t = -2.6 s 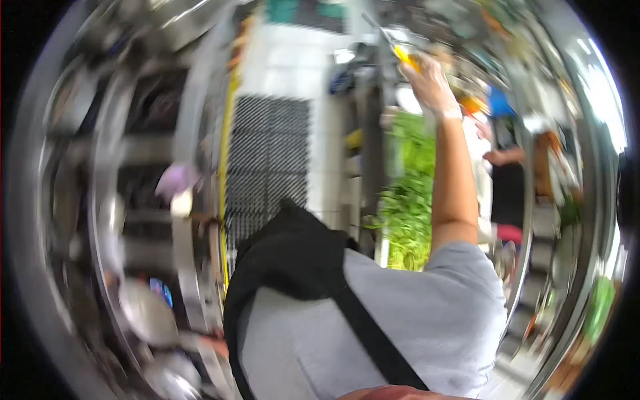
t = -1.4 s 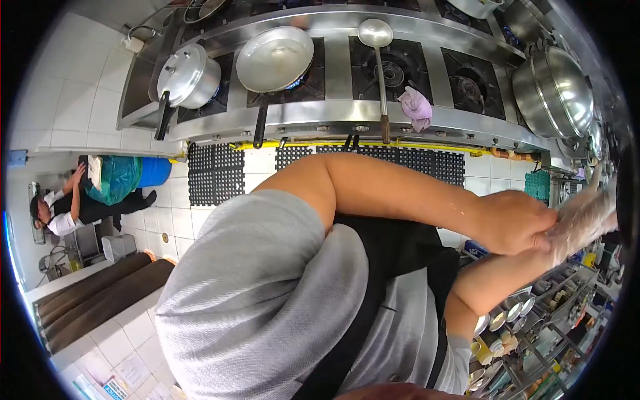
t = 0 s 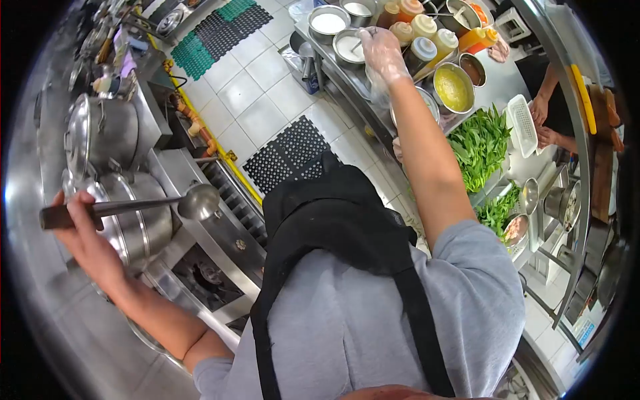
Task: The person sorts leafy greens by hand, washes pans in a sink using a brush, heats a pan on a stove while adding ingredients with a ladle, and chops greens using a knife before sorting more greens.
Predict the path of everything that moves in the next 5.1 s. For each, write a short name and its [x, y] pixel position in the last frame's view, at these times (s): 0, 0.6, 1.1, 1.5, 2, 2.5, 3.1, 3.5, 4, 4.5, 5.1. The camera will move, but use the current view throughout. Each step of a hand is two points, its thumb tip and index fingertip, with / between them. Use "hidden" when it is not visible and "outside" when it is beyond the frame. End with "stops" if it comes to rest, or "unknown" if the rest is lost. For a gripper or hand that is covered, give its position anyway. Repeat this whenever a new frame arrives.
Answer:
long steel ladle with wooden handle: [140, 205] [179, 70] [203, 41] [202, 46] [201, 52] [205, 50] [202, 55] [203, 61] [202, 54] [206, 48] [217, 43]
small metal spoon: [361, 42] [361, 33] [404, 78] [393, 64] [392, 72] [385, 81] [389, 81] [398, 102] [382, 66] [365, 54] [365, 57]
left hand: [79, 199]/[70, 191] [141, 33]/[141, 36] outside/[158, 0] [147, 5]/[152, 7] [149, 12]/[152, 14] [150, 13]/[153, 15] [147, 18]/[152, 20] [151, 18]/[156, 22] [128, 19]/[142, 22] [116, 23]/[138, 21] [122, 14]/[145, 11]
right hand: [362, 33]/[365, 36] [367, 57]/[361, 42] [416, 85]/[412, 85] [396, 81]/[397, 72] [397, 81]/[398, 74] [388, 100]/[389, 87] [398, 96]/[398, 91] [424, 121]/[415, 115] [407, 84]/[401, 82] [386, 62]/[379, 62] [386, 63]/[377, 62]

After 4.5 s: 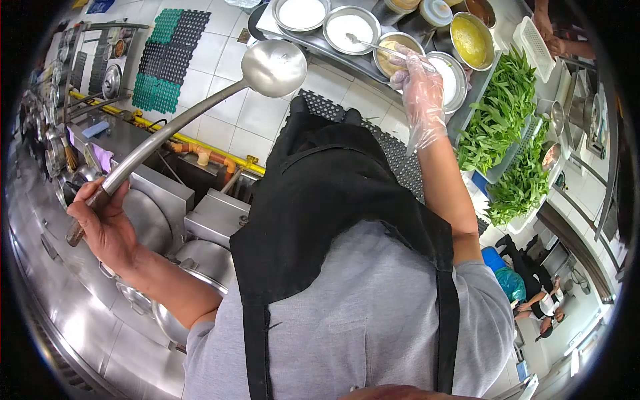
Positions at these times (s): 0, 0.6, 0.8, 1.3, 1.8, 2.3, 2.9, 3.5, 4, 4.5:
long steel ladle with wooden handle: [180, 121] [189, 108] [189, 106] [193, 104] [192, 112] [207, 105] [213, 94] [210, 100] [166, 25] outside
small metal spoon: [378, 47] [379, 50] [380, 48] [381, 50] [362, 56] [432, 74] [425, 79] [431, 87] [433, 80] hidden
left hand: [73, 215]/[89, 187] [70, 208]/[86, 177] [68, 210]/[86, 176] [71, 206]/[88, 172] [73, 211]/[92, 176] [73, 217]/[90, 183] [60, 212]/[80, 172] [69, 201]/[91, 157] [31, 193]/[44, 146] unknown
right hand: [411, 55]/[397, 50] [409, 54]/[394, 51] [415, 57]/[398, 52] [417, 59]/[400, 56] [411, 64]/[392, 60] [458, 91]/[449, 81] [457, 98]/[445, 89] [444, 115]/[442, 96] [450, 103]/[446, 89] [348, 87]/[369, 90]

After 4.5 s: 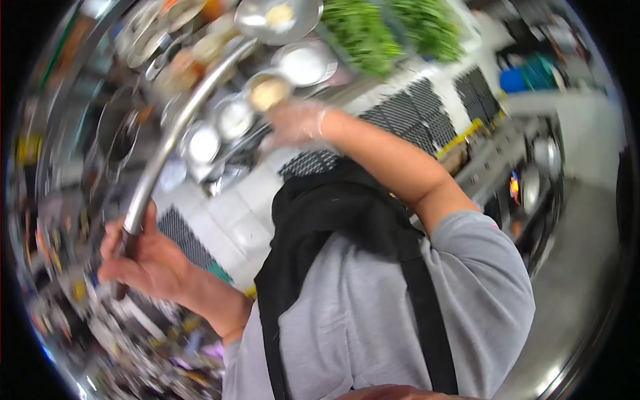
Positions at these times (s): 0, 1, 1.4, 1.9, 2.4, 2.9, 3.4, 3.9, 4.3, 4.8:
long steel ladle with wooden handle: [190, 108] [534, 199] [539, 192] [546, 180] [542, 172] [554, 181] [540, 174] [551, 177] [541, 182] [541, 191]
left hand: [108, 282]/[112, 237] [512, 116]/[506, 117] [540, 108]/[536, 111] [507, 91]/[502, 92] [461, 85]/[456, 83] [478, 83]/[474, 82] [473, 89]/[467, 86] [475, 89]/[470, 88] [468, 94]/[463, 92] [461, 97]/[455, 95]
right hand: [262, 146]/[276, 130] [530, 196]/[529, 196] [536, 189]/[533, 190] [544, 175]/[541, 176] [545, 171]/[541, 169] [554, 174]/[551, 178] [541, 169]/[537, 169] [552, 172]/[550, 172] [535, 170]/[536, 178] [535, 183]/[533, 183]

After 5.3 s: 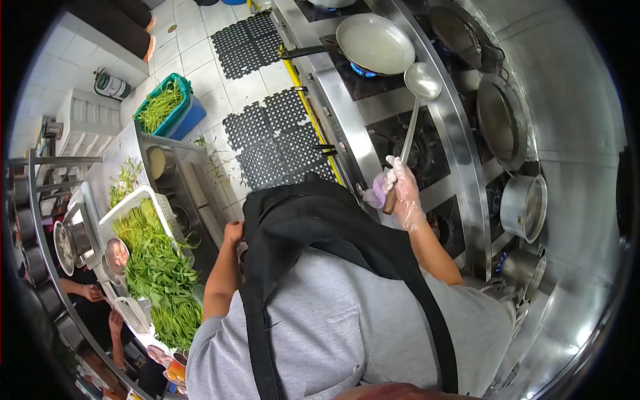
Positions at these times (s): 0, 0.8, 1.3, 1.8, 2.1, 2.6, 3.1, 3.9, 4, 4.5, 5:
long steel ladle with wooden handle: [411, 132] [414, 163] stops
small steel bowl of raw meat: [117, 256] [117, 256] [117, 256] [117, 256] [118, 257] [106, 252] [246, 99] hidden hidden hidden hidden
left hand: [244, 219]/[243, 224] [217, 268]/[221, 254] [146, 217]/[152, 220] [133, 268]/[138, 269] [110, 273]/[114, 280] [98, 260]/[98, 261] [220, 97]/[228, 95] [295, 131]/[298, 124] [230, 115]/[228, 114] [124, 251]/[127, 253] [134, 250]/[136, 252]
right hand: [397, 160]/[389, 161] [313, 175]/[340, 148] [67, 212]/[62, 173] [98, 226]/[101, 220] [115, 221]/[114, 218] [187, 118]/[194, 111] [298, 180]/[308, 172] [253, 48]/[278, 1] [126, 66]/[150, 4] [90, 239]/[88, 234] [97, 186]/[97, 189]

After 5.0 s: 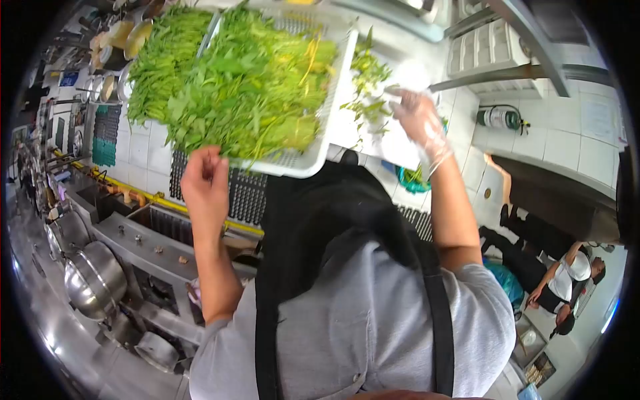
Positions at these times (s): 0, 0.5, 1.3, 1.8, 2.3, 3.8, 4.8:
steel cleaver: hidden hidden hidden hidden [435, 35] [361, 114] [301, 119]
left hand: [223, 157]/[221, 156] [222, 191]/[219, 188] [240, 202]/[240, 205] [240, 193]/[239, 195] [249, 165]/[245, 164] [261, 145]/[261, 117] [249, 145]/[248, 116]
right hand: [389, 104]/[391, 91] [423, 68]/[423, 64] [436, 26]/[432, 22] [429, 35]/[433, 38] [426, 58]/[429, 59] [404, 125]/[400, 117] [330, 102]/[330, 97]

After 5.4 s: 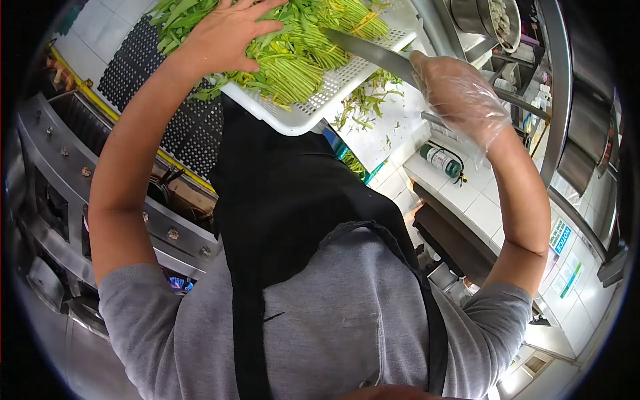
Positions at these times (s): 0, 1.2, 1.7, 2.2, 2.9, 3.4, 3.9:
steel cleaver: [385, 58] [402, 21] [442, 114] [451, 134] [422, 140] [433, 105] [461, 99]
left hand: [256, 64]/[283, 23] [253, 61]/[282, 22] [301, 51]/[317, 16] [434, 113]/[444, 105] [371, 121]/[370, 133] [392, 109]/[392, 110] [428, 109]/[420, 113]
right hand: [426, 75]/[426, 67] [448, 39]/[446, 31] [445, 141]/[437, 132] [442, 173]/[451, 150] [462, 163]/[458, 157] [418, 125]/[416, 120] [448, 111]/[448, 112]

